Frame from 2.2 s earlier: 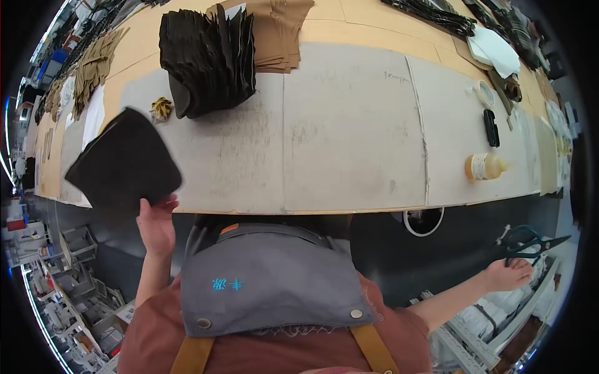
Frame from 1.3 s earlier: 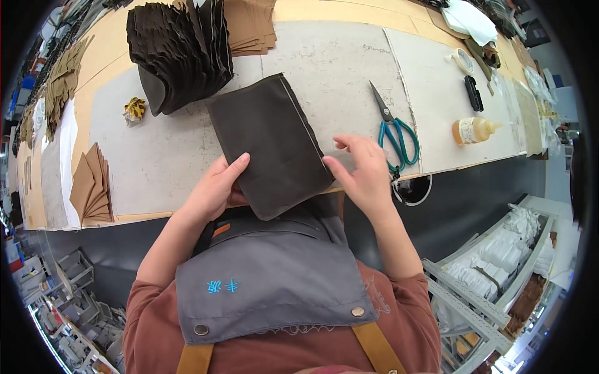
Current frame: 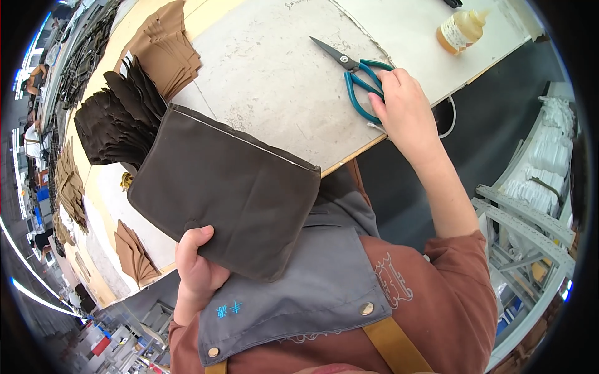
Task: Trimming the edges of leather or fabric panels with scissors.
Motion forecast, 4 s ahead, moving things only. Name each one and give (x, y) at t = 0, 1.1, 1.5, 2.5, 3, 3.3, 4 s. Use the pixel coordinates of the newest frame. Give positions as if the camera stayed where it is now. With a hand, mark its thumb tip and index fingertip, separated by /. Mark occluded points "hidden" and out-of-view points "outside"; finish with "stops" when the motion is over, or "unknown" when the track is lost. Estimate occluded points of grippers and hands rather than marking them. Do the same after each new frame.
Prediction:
dark brown leather panel: (226, 190) (252, 207) (256, 205) (257, 201) stops
teal-handled scissors: (352, 65) (388, 220) (389, 218) (387, 216) (387, 215) (388, 214) (386, 211)
left hand: (204, 231)/(222, 199) (219, 246)/(241, 214) (223, 244)/(244, 214) (225, 241)/(245, 211) stops
right hand: (376, 96)/(385, 82) (383, 259)/(399, 229) (384, 255)/(403, 227) (392, 253)/(396, 223) (386, 253)/(397, 222) (385, 252)/(398, 221) (384, 249)/(402, 219)

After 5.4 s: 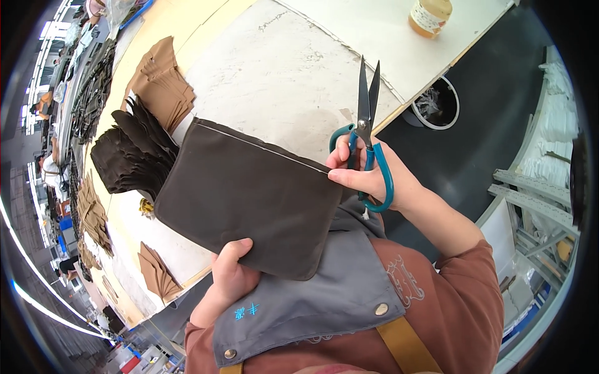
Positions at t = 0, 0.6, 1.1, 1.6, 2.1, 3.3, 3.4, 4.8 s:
dark brown leather panel: (250, 198) (259, 198) (261, 199) (266, 200) (264, 200) (262, 199) (262, 199) (265, 194)
teal-handled scissors: (363, 131) (342, 111) (373, 190) (383, 198) (383, 199) (383, 198) (383, 198) (380, 193)
left hand: (243, 244)/(256, 212) (253, 247)/(262, 212) (249, 248)/(258, 214) (252, 249)/(264, 216) (252, 249)/(264, 214) (252, 246)/(264, 212) (252, 245)/(264, 212) (260, 246)/(273, 214)
right hand: (334, 176)/(345, 160) (319, 159)/(331, 146) (365, 217)/(388, 198) (374, 227)/(400, 210) (373, 230)/(403, 209) (372, 230)/(405, 211) (372, 230)/(405, 211) (365, 223)/(393, 205)

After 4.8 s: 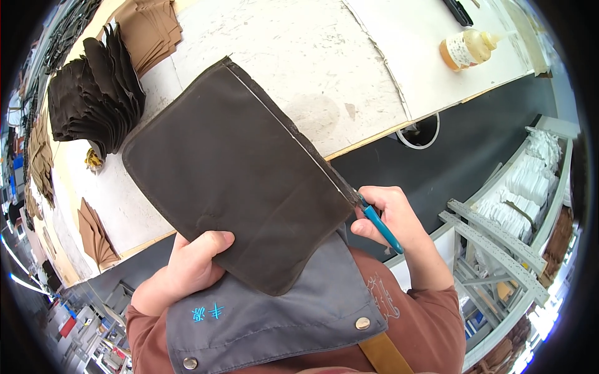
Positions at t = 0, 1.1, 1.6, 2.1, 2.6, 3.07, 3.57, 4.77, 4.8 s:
left hand: (222, 239)/(240, 200) (227, 238)/(243, 200) (228, 237)/(243, 201) (231, 239)/(244, 198) (230, 238)/(246, 198) (230, 239)/(248, 196) (231, 240)/(249, 197) stops
right hand: (342, 231)/(370, 218) (338, 227)/(365, 206) (337, 226)/(371, 211) (337, 224)/(364, 202) (336, 227)/(371, 211) (339, 223)/(370, 209) (339, 222)/(373, 206) (336, 221)/(365, 207) (336, 221)/(365, 208)

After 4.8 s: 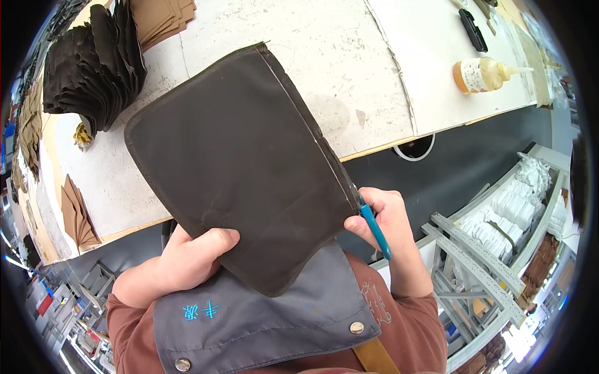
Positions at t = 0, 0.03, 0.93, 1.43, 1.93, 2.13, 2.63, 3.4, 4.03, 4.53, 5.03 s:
teal-handled scissors: (360, 202) (361, 202) (363, 202) (361, 192) (357, 191) (356, 192) (354, 190) (353, 178) (353, 176) (353, 177) (361, 170)
left hand: (230, 240)/(251, 195) (230, 240)/(251, 196) (236, 243)/(259, 217) (240, 239)/(262, 216) (239, 237)/(262, 216) (238, 237)/(261, 216) (238, 237)/(261, 215) (241, 239)/(265, 217) (241, 237)/(266, 215) unknown
right hand: (333, 227)/(361, 216) (333, 228)/(361, 216) (333, 226)/(368, 211) (328, 216)/(365, 205) (329, 213)/(360, 206) (328, 212)/(359, 206) (327, 214)/(362, 208) (320, 203)/(359, 189) (321, 199)/(361, 196) (320, 202)/(364, 198) (332, 197)/(363, 184)

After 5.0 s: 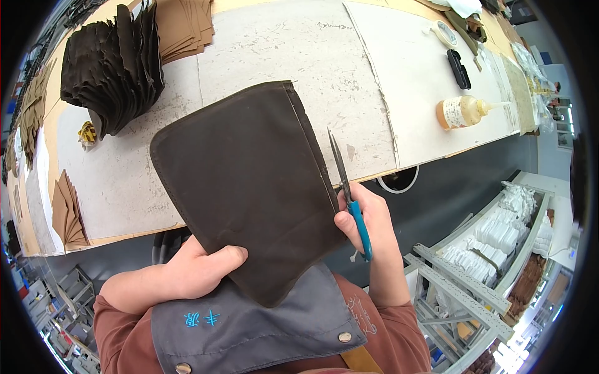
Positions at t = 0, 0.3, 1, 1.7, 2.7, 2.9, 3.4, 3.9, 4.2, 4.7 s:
dark brown leather panel: (252, 189) (256, 190) (254, 189) (258, 190) (259, 188) (259, 188) (265, 190) stops
teal-handled scissors: (349, 196) (344, 191) (342, 190) (341, 186) (340, 177) (340, 177) (342, 162) stops
left hand: (242, 250)/(264, 233) (246, 253)/(267, 237) (244, 250)/(264, 235) (245, 251)/(269, 234) (248, 251)/(272, 232) (246, 251)/(272, 232) (250, 252)/(277, 231) stops
right hand: (324, 219)/(350, 210) (317, 214)/(352, 206) (313, 210)/(349, 211) (313, 206)/(347, 206) (312, 194)/(346, 199) (313, 195)/(345, 200) (316, 180)/(342, 182) (315, 175)/(344, 177) (313, 175)/(343, 180) (313, 175)/(351, 186)

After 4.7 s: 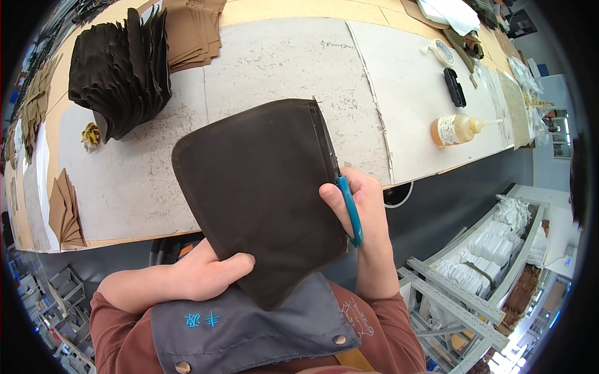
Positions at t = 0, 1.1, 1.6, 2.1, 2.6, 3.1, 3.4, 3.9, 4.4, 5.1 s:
dark brown leather panel: (264, 199) (262, 200) (229, 175) (204, 169) (213, 179) (207, 211) (207, 220) (212, 223) stops
teal-handled scissors: (339, 174) (335, 164) (348, 146) (348, 141) (325, 147) (340, 197) (340, 243) (329, 254) (333, 254) (336, 252)
left hand: (247, 257)/(274, 240) (247, 258)/(274, 240) (223, 236)/(244, 207) (209, 224)/(222, 192) (197, 237)/(221, 204) (153, 242)/(189, 217) (153, 247)/(188, 224) (158, 250)/(190, 230) (160, 248)/(192, 230) (164, 245)/(194, 227)
right hand: (308, 188)/(344, 199) (307, 178)/(335, 187) (328, 153)/(346, 174) (329, 146)/(351, 171) (295, 178)/(316, 171) (318, 229)/(334, 216) (323, 280)/(351, 253) (318, 292)/(338, 259) (321, 294)/(343, 262) (322, 292)/(356, 262)

